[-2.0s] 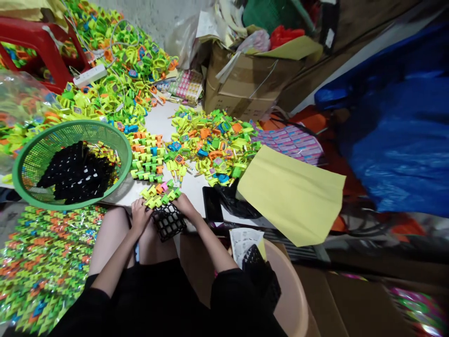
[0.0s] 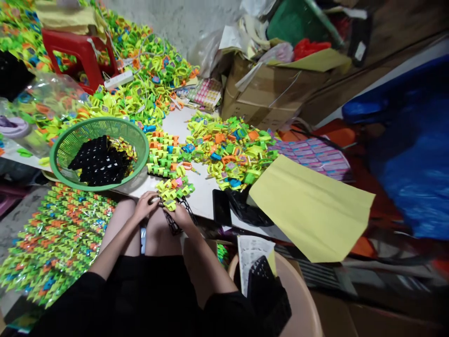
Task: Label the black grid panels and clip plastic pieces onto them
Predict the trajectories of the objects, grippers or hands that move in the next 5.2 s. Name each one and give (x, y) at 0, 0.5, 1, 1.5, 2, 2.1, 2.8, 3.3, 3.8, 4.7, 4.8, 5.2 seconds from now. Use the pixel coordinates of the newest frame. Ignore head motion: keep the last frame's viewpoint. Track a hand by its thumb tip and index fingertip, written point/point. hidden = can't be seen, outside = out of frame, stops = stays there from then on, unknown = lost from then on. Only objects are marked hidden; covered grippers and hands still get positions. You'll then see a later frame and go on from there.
black grid panel with clipped plastic pieces: (177, 201) (184, 199) (184, 202) (176, 198) (165, 194) (164, 182) (166, 178) stops
stack of filled grid panels: (163, 154) (161, 152) (163, 134) (171, 121) stops
yellow plastic toy watch: (168, 203) (175, 202) (174, 204) (164, 198) (152, 195) (152, 183) hidden hidden hidden hidden hidden hidden
left hand: (158, 199)/(159, 196) (159, 181)/(160, 173) (165, 161)/(165, 155) (171, 148)/(169, 143) unknown
right hand: (164, 208)/(162, 205) (170, 206)/(168, 203) (173, 207)/(167, 200) (166, 203)/(161, 197) (153, 198)/(150, 193) (152, 191)/(150, 188) (215, 200)/(229, 198) (210, 203)/(227, 197) (209, 206)/(227, 199) (219, 201)/(230, 198) (218, 202)/(229, 199) (222, 199)/(223, 194)

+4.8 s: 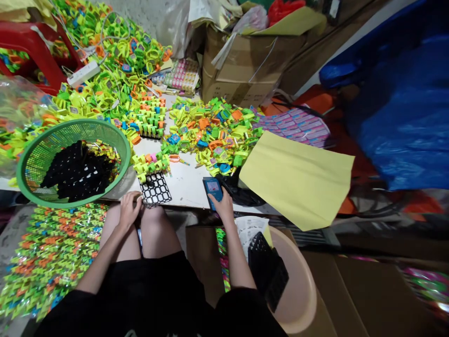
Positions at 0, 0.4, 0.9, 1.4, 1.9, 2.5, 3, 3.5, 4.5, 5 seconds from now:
yellow plastic toy watch: hidden hidden (171, 165) (157, 180) (148, 181) hidden hidden hidden hidden hidden
left hand: (141, 198)/(142, 194) (145, 198)/(139, 185) (146, 202)/(144, 190) (146, 203)/(144, 191) (141, 186)/(142, 183) stops
right hand: (210, 192)/(221, 187) (213, 189)/(214, 184) (172, 172)/(172, 171) (147, 183)/(147, 183) (147, 184)/(145, 182) (173, 189)/(173, 181) (221, 205)/(220, 199) (220, 198)/(218, 190) (227, 204)/(222, 198) (220, 198)/(219, 191)

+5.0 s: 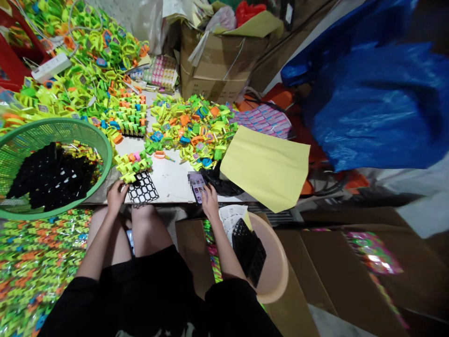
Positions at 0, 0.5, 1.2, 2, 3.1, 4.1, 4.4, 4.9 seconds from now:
right hand: (204, 193)/(202, 185) (204, 189)/(203, 182) (207, 191)/(206, 181) (208, 187)/(205, 182) (207, 187)/(205, 183) (192, 190)/(203, 178) (193, 190)/(202, 179) (175, 172)/(176, 166)

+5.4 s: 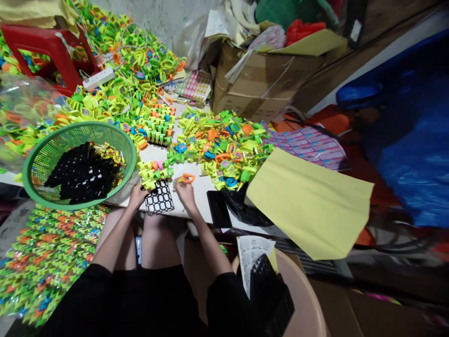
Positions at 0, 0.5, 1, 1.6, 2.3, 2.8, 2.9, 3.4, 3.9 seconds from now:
orange plastic toy watch: (187, 179) (161, 190) (158, 186) (156, 190) (156, 190) (155, 189) (156, 189) (154, 185) (152, 184)
right hand: (176, 181)/(175, 180) (155, 190)/(154, 190) (156, 190)/(153, 189) (170, 180)/(169, 177) (159, 191)/(158, 190) (159, 192)/(157, 188) (159, 191)/(156, 188) (192, 176)/(192, 170) (230, 162)/(237, 160)

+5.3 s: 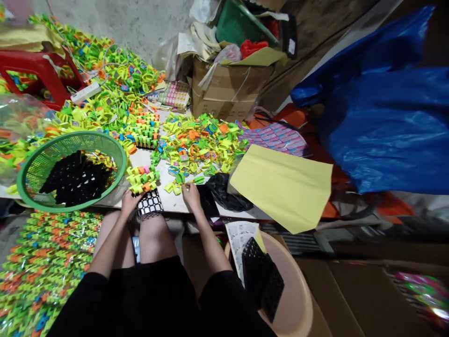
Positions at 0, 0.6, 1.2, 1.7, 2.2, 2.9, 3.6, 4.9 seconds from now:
green plastic toy watch: (179, 179) (165, 186) (157, 188) (157, 186) (158, 185) hidden hidden hidden
yellow plastic toy watch: hidden hidden (176, 183) (173, 177) (173, 184) (150, 203) (143, 202) (141, 201)
yellow toy watch with grey face: hidden hidden hidden (165, 193) (165, 193) (165, 193) (165, 193) (154, 199)
left hand: (143, 192)/(139, 188) (144, 193)/(140, 189) (144, 194)/(140, 190) (141, 196)/(138, 190) (138, 197)/(139, 192) (140, 199)/(142, 196) (138, 201)/(141, 197) (140, 205)/(140, 205)
right hand: (182, 186)/(183, 185) (156, 188)/(155, 191) (154, 190)/(154, 189) (172, 183)/(166, 180) (173, 188)/(172, 183) (141, 207)/(142, 205) (142, 205)/(139, 205) (148, 202)/(147, 200)

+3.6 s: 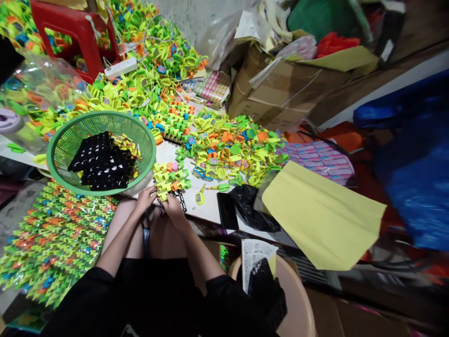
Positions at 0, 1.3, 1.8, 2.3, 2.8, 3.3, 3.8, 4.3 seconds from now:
yellow toy watch with grey face: (200, 198) (189, 202) (177, 199) (176, 201) (175, 198) hidden hidden hidden
green plastic toy watch: (224, 187) (224, 187) (224, 187) (224, 187) (215, 185) (186, 197) (177, 194) (176, 191)
left hand: (157, 194)/(159, 190) (159, 198)/(159, 199) (159, 198)/(158, 199) (160, 199)/(159, 195) (167, 197)/(165, 190) stops
right hand: (162, 199)/(158, 198) (170, 198)/(167, 195) (166, 199)/(165, 197) (171, 198)/(168, 193) (208, 192)/(207, 192) (176, 196)/(175, 195) (174, 197)/(169, 192) (190, 186)/(188, 182)

